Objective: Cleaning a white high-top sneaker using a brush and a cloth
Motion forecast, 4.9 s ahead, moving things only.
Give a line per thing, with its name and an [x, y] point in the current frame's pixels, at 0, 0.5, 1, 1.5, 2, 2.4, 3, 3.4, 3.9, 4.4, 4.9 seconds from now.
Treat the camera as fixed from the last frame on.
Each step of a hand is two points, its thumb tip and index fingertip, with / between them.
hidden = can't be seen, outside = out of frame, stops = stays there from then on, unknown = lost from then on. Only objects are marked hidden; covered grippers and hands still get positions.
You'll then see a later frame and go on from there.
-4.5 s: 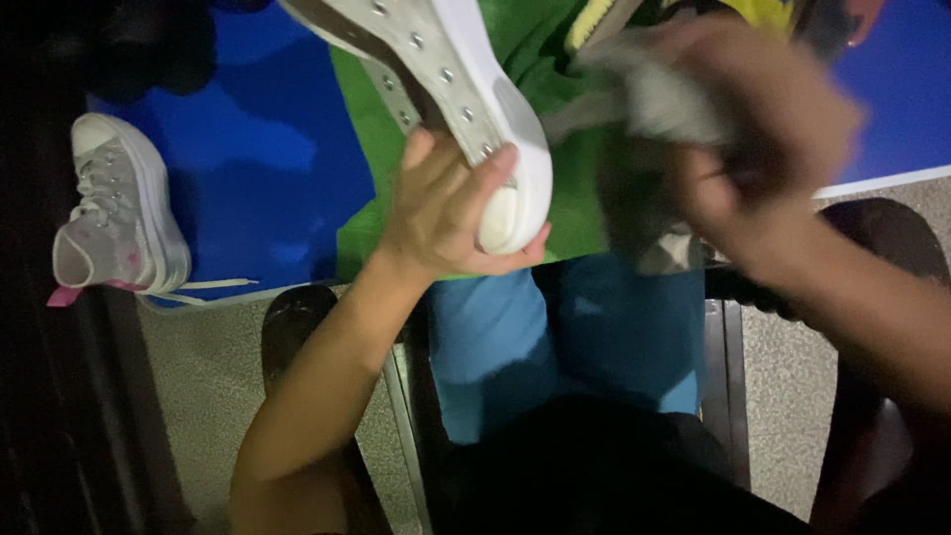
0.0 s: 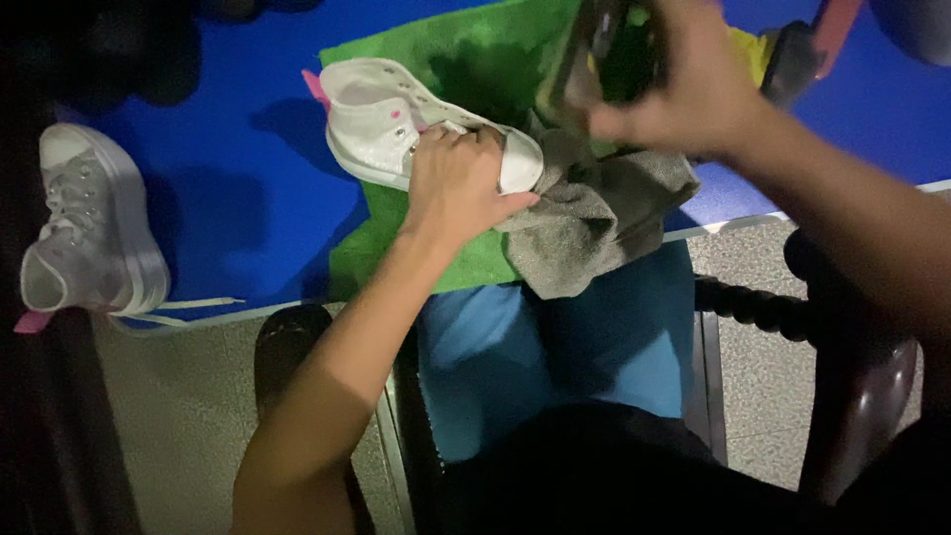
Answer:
scrub brush with yellow bristles: [584, 62] [533, 134] [552, 108] [543, 108] [548, 122] [531, 149] [548, 110] [539, 122] [545, 108] [549, 129] [557, 138]
left hand: [535, 199]/[485, 155] [516, 208]/[488, 157] [516, 208]/[492, 154] [515, 209]/[489, 155] [519, 204]/[492, 154] [498, 198]/[489, 158] [516, 203]/[490, 154] stops
right hand: [596, 124]/outside [529, 187]/[551, 115] [542, 172]/[587, 103] [535, 172]/[585, 102] [552, 190]/[583, 113] [541, 216]/[530, 123] [554, 199]/[550, 107] [545, 178]/[561, 105] [539, 174]/[578, 106] [555, 187]/[578, 121] [563, 197]/[573, 125]

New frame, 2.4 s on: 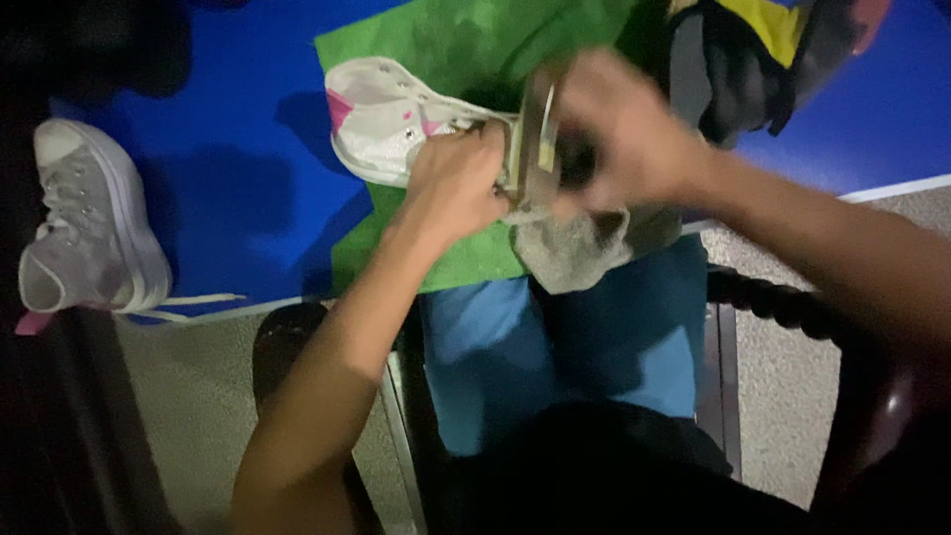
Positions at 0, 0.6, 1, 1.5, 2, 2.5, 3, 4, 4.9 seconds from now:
scrub brush with yellow bristles: [536, 141] [554, 98] [545, 112] [552, 97] [556, 118] [564, 128] [546, 109] [539, 138] [550, 95]
left hand: [503, 192]/[494, 149] [522, 196]/[494, 144] stops
right hand: [547, 214]/[536, 113] [561, 195]/[557, 95] [551, 172]/[569, 93] [545, 168]/[587, 94] [563, 181]/[588, 109] [571, 191]/[582, 114] [538, 171]/[573, 103] [543, 192]/[568, 122] [541, 173]/[582, 91]

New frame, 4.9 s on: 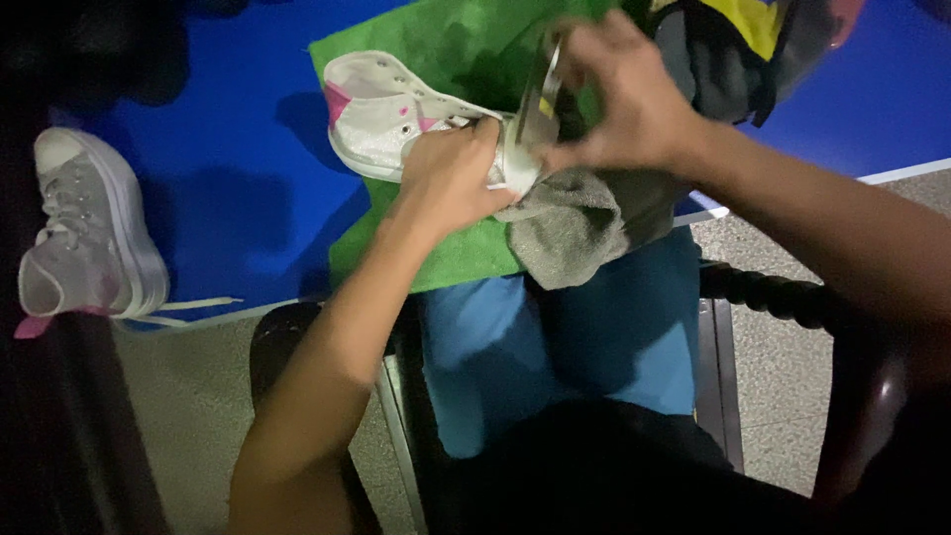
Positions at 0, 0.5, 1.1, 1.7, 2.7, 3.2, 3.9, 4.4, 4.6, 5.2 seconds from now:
scrub brush with yellow bristles: [539, 91] [555, 122] [551, 153] [560, 105] [552, 142] [556, 125] [543, 186] [542, 182] [555, 122] [536, 118]
right hand: [532, 166]/[570, 87] [569, 179]/[574, 105] [572, 216]/[585, 146] [560, 175]/[599, 96] [554, 191]/[584, 124] [563, 182]/[591, 120] [558, 246]/[564, 190] [555, 241]/[577, 188] [562, 180]/[573, 115] [544, 167]/[568, 105]

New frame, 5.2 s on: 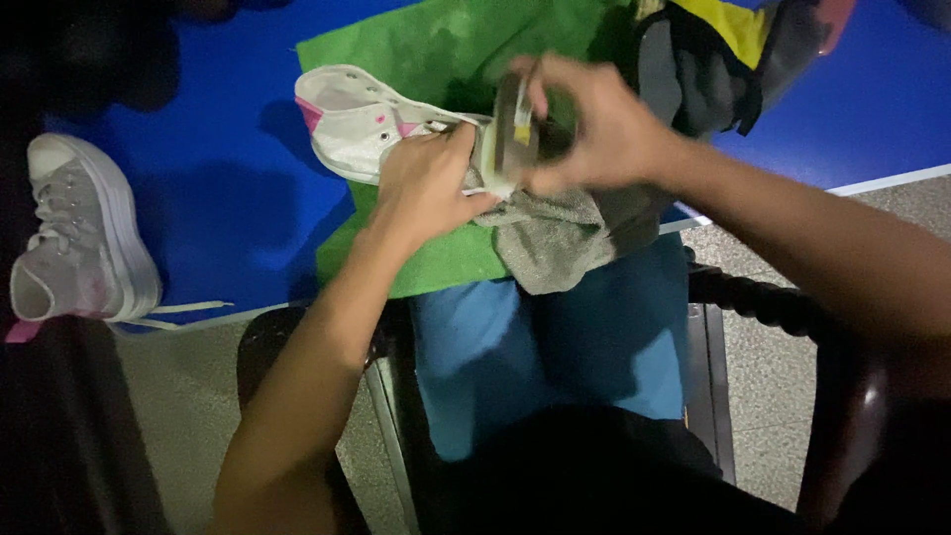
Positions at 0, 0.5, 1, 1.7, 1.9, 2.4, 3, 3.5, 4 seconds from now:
scrub brush with yellow bristles: [514, 128] [511, 149] [499, 166] [518, 180] [531, 160] [535, 161] [530, 181] [513, 168] [504, 175]
left hand: [495, 196]/[463, 151] [487, 202]/[464, 152] [479, 190]/[468, 152] [489, 201]/[468, 150] [491, 199]/[469, 148] [489, 192]/[464, 143] [486, 194]/[462, 143] [479, 134]/[457, 140] [478, 113]/[458, 133]
right hand: [524, 176]/[546, 115] [521, 205]/[539, 136] [499, 225]/[514, 160] [523, 243]/[540, 171] [542, 223]/[543, 146] [551, 221]/[556, 160] [549, 242]/[566, 197] [506, 227]/[532, 182] [497, 237]/[521, 185]

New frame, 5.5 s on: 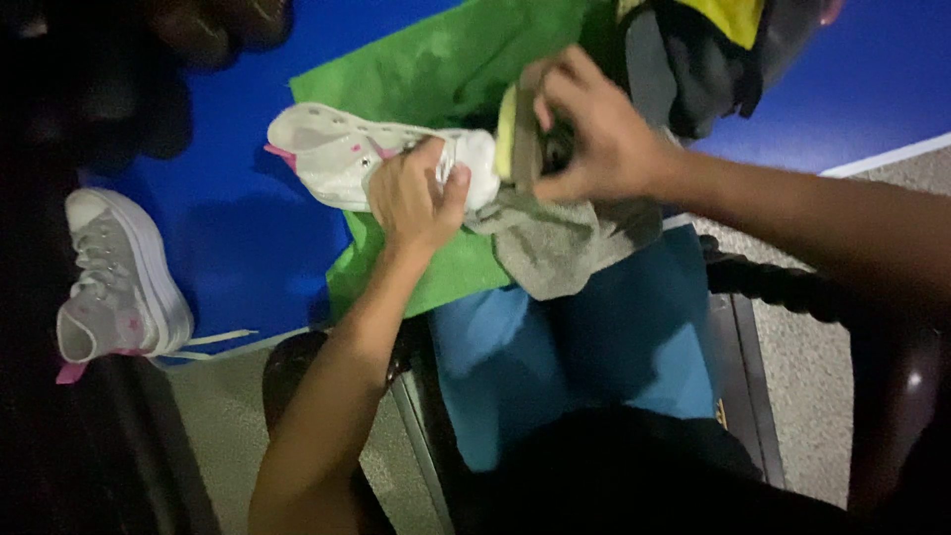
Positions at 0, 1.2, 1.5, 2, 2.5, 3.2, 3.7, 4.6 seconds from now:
white unlaced high-top sneaker: [380, 162] [357, 155] [370, 156] [385, 160] [395, 159] [398, 163] [395, 162] [390, 164]
scrub brush with yellow bristles: [519, 134] [501, 131] [494, 183] [506, 185] [510, 168] [509, 130] [510, 139] [504, 201]
left hand: [468, 166]/[446, 162] [377, 125]/[395, 118] [417, 130]/[408, 152] [446, 142]/[437, 174] [456, 159]/[453, 152] [474, 159]/[466, 163] [481, 160]/[462, 180] [481, 169]/[457, 185]
right hand: [534, 188]/[549, 122] [515, 218]/[544, 135] [514, 259]/[522, 195] [517, 251]/[516, 182] [516, 236]/[525, 170] [506, 195]/[534, 115] [514, 206]/[535, 126] [505, 259]/[506, 188]

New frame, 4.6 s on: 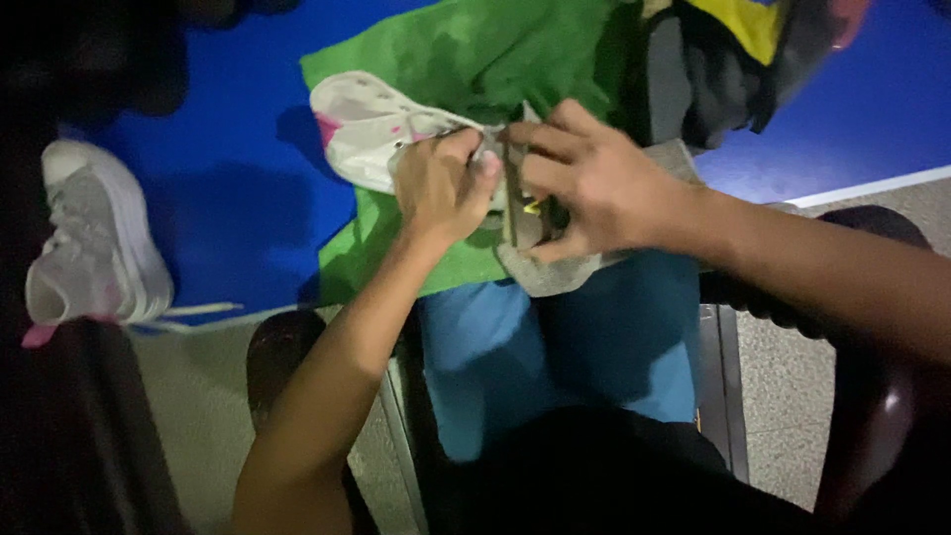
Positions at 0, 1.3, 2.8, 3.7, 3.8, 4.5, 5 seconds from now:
scrub brush with yellow bristles: [522, 193] [531, 189] [524, 153] [531, 167] [531, 123] [530, 137] [521, 151]
left hand: [503, 157]/[472, 173] [504, 167]/[480, 174] [493, 154]/[464, 177] [506, 174]/[474, 181] [505, 180]/[476, 183] [502, 175]/[476, 190] [502, 168]/[472, 185]
right hand: [517, 252]/[526, 179] [528, 258]/[552, 177] [516, 214]/[539, 152] [537, 226]/[562, 150] [523, 182]/[567, 108] [502, 190]/[558, 124] [513, 204]/[546, 140]

